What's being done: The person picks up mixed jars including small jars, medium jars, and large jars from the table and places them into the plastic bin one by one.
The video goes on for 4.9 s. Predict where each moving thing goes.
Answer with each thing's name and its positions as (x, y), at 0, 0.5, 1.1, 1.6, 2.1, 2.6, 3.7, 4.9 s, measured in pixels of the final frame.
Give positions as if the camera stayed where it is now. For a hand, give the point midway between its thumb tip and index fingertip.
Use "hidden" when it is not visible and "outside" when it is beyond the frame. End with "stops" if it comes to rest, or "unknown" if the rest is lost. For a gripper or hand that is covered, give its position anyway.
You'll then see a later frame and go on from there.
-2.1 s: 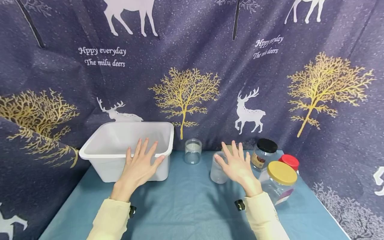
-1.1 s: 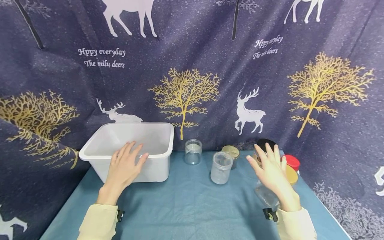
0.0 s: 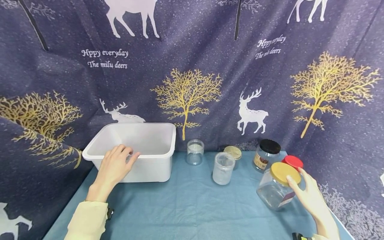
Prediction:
large clear jar with yellow lid and purple label: (278, 185) (278, 186) (278, 186) (278, 185) (278, 185) (278, 180) (222, 141) (162, 128)
right hand: (295, 173) (289, 182) (284, 188) (287, 189) (287, 189) (289, 181) (228, 145) (165, 129)

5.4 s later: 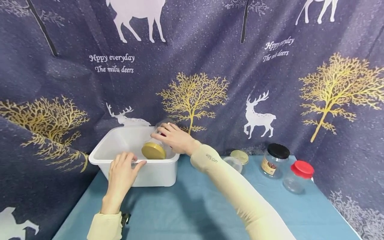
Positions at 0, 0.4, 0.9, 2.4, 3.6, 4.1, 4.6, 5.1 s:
large clear jar with yellow lid and purple label: (158, 143) (158, 151) stops
frosted clear jar with translucent lid: (232, 166) (232, 166) (232, 166) (232, 166) (231, 174) (231, 174) (232, 172) (231, 169)
right hand: (159, 139) (163, 140) (184, 136) (245, 168) (232, 172) (233, 171) (233, 171) (232, 168)

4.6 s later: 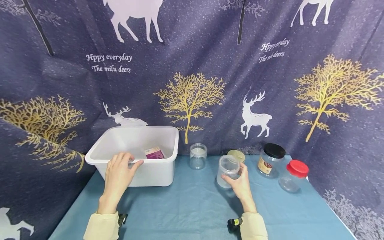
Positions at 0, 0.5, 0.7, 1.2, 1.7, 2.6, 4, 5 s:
frosted clear jar with translucent lid: (228, 171) (227, 168) (225, 166) (219, 161) (202, 150) (159, 139) (136, 152) (136, 152)
right hand: (230, 170) (229, 168) (227, 166) (219, 162) (204, 151) (160, 139) (157, 142) (213, 157)

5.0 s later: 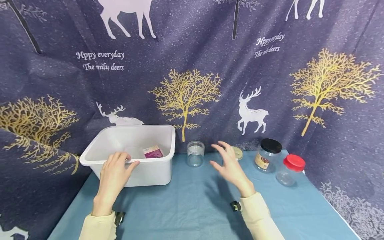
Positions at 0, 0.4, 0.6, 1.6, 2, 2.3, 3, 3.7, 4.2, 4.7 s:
clear jar with red lid: (290, 170) (290, 170) (290, 170) (290, 170) (291, 171) (290, 171) (291, 170) (293, 162) (280, 153) (252, 147)
right hand: (211, 154) (240, 148) (254, 146) (301, 158) (296, 164) (295, 168) (296, 169) (297, 161) (282, 152) (251, 149)

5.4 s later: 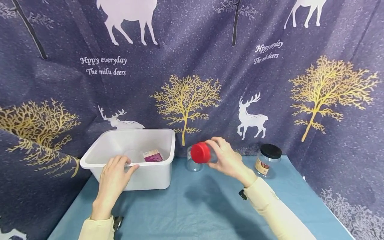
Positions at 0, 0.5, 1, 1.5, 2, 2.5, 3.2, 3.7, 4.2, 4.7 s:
clear jar with red lid: (206, 153) (180, 143) (160, 144) (151, 150) (146, 152) hidden hidden hidden hidden hidden
right hand: (205, 153) (178, 144) (159, 145) (149, 149) (144, 152) (143, 147) (179, 138) (225, 147) (256, 145) (280, 149)

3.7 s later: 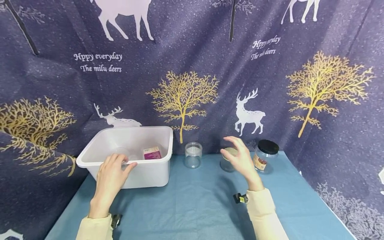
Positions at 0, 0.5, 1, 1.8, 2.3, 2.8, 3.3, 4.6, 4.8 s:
clear jar with black lid and tan label: (265, 156) (265, 156) (265, 156) (265, 156) (265, 156) (266, 155) (271, 151) (249, 140) (239, 140)
right hand: (223, 144) (254, 141) (277, 145) (271, 156) (271, 156) (271, 155) (276, 151) (252, 142) (242, 142)

